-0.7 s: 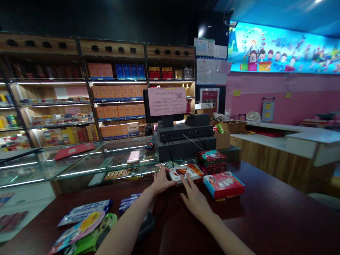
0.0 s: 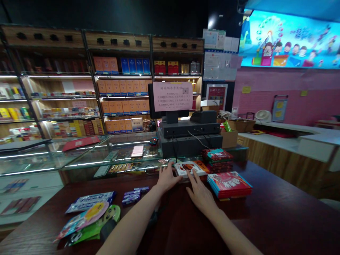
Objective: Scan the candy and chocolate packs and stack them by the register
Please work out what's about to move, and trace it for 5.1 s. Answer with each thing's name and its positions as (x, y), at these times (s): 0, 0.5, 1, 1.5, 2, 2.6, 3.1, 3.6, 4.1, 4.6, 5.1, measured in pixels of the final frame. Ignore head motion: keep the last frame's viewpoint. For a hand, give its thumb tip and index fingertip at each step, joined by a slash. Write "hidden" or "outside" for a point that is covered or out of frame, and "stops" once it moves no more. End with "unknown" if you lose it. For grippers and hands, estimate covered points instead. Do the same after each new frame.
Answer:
stack of red and blue candy boxes: (229, 184) (229, 184) (229, 184) (229, 184) (229, 184) (229, 184) (229, 184) (234, 185) (232, 184) (230, 184) (210, 173)
left hand: (181, 177)/(175, 164) (181, 176)/(175, 163) (180, 175)/(176, 163) (180, 174)/(176, 163) (184, 176)/(183, 164) (215, 193)/(210, 175) (223, 201)/(215, 177) (220, 198)/(215, 178) (219, 196)/(216, 179) (217, 197)/(214, 179) (196, 186)/(196, 169)
right hand: (190, 187)/(188, 171) (190, 185)/(188, 169) (189, 186)/(188, 170) (190, 188)/(187, 169) (198, 185)/(192, 170) (231, 187)/(227, 173) (246, 195)/(244, 176) (246, 194)/(240, 176) (245, 193)/(241, 174) (244, 192)/(238, 173) (223, 181)/(219, 164)

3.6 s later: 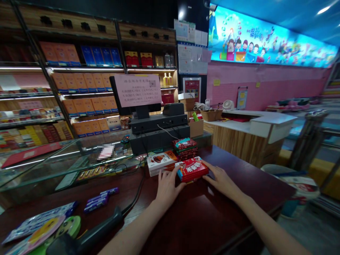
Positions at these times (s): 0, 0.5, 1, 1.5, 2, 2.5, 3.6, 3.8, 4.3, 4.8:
stack of red and blue candy boxes: (193, 169) (192, 169) (190, 169) (172, 163) (159, 161) (158, 161) (156, 160) (156, 160) (158, 158) (160, 157)
left hand: (183, 184)/(180, 166) (182, 182)/(180, 167) (180, 183)/(178, 168) (161, 177)/(160, 161) unknown
right hand: (205, 175)/(201, 161) (205, 174)/(201, 159) (203, 173)/(199, 158) (185, 168)/(182, 152) (171, 166)/(169, 152) (170, 165)/(169, 153) (163, 165)/(158, 161) (164, 164)/(158, 161) (166, 162)/(161, 157) (167, 160)/(162, 156)

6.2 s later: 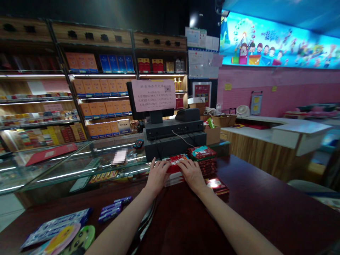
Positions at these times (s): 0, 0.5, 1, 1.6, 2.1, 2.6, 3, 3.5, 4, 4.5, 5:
brown and yellow chocolate packs: (217, 186) (217, 186) (217, 186) (209, 186) (210, 186) (210, 186) (206, 185) (189, 173) (174, 161) stops
left hand: (168, 173)/(172, 165) (168, 174)/(172, 165) (179, 180)/(183, 173) (206, 201)/(200, 180) (208, 203)/(197, 176) (207, 201)/(199, 177) (202, 201)/(197, 179) (183, 189)/(178, 168) (166, 173)/(162, 159) (168, 169)/(163, 158) (168, 169)/(164, 157)
right hand: (182, 168)/(177, 164) (183, 171)/(178, 164) (198, 179)/(191, 172) (220, 185)/(216, 175) (223, 195)/(221, 174) (225, 194)/(219, 176) (221, 193)/(216, 173) (201, 181)/(198, 161) (184, 166)/(182, 152) (185, 164)/(185, 151) (184, 164)/(178, 151)

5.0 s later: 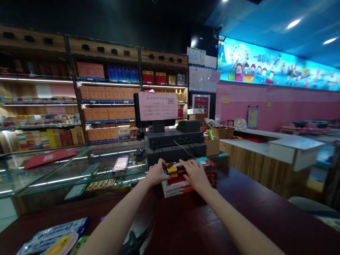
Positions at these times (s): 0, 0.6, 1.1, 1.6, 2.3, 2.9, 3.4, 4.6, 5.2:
purple candy stick: (122, 210) (122, 210) (122, 210) (122, 210) (122, 210) (122, 210) (122, 210) (113, 209) (110, 210)
left hand: (170, 178)/(165, 166) (171, 176)/(166, 165) (171, 176)/(167, 165) (170, 176)/(167, 165) (147, 185)/(147, 181) (105, 208)/(109, 202) (83, 216)/(90, 207) (97, 221)/(102, 207) (98, 220)/(100, 211)
right hand: (186, 174)/(179, 161) (186, 170)/(180, 159) (186, 171)/(179, 160) (186, 171)/(179, 160) (169, 184)/(161, 175) (138, 200)/(131, 193) (125, 209)/(118, 204) (118, 208)/(112, 201) (115, 207)/(109, 203)

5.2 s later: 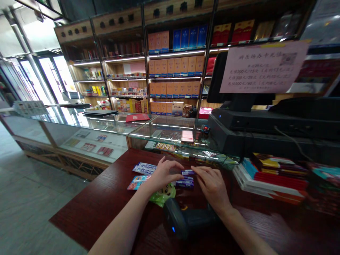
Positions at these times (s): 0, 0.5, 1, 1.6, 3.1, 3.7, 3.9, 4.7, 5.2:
purple candy stick: (188, 172) (183, 166) (174, 159) (174, 158) (175, 157) (199, 173) (206, 178) (268, 201) (298, 212)
black handheld barcode scanner: (189, 220) (189, 220) (183, 216) (191, 193) (187, 214) (216, 223) stops
left hand: (183, 176)/(183, 170) (176, 167)/(176, 165) (167, 162)/(168, 160) (166, 161)/(167, 159) (166, 161)/(167, 159) (187, 175)/(188, 173) (191, 179)/(193, 177) (248, 197)/(253, 199) (278, 206)/(280, 208)
right hand: (198, 174)/(191, 168) (196, 180)/(191, 169) (197, 228)/(182, 204) (199, 205)/(193, 182) (199, 228)/(186, 200) (214, 185)/(212, 170) (216, 185)/(214, 170) (279, 206)/(273, 188) (311, 216)/(302, 200)

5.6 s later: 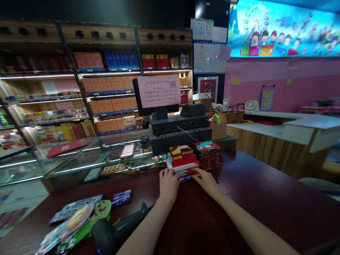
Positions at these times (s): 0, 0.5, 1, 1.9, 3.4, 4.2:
purple candy stick: (185, 178) (193, 177) (210, 172) (212, 169) (210, 172) (210, 172)
left hand: (180, 180)/(179, 179) (187, 180)/(186, 179) (205, 176)/(205, 172) (208, 178)/(206, 170) (138, 182)/(140, 178) (113, 189)/(114, 190)
right hand: (193, 176)/(189, 171) (200, 175)/(197, 169) (218, 170)/(218, 168) (220, 168)/(220, 166) (162, 181)/(161, 178) (134, 189)/(130, 187)

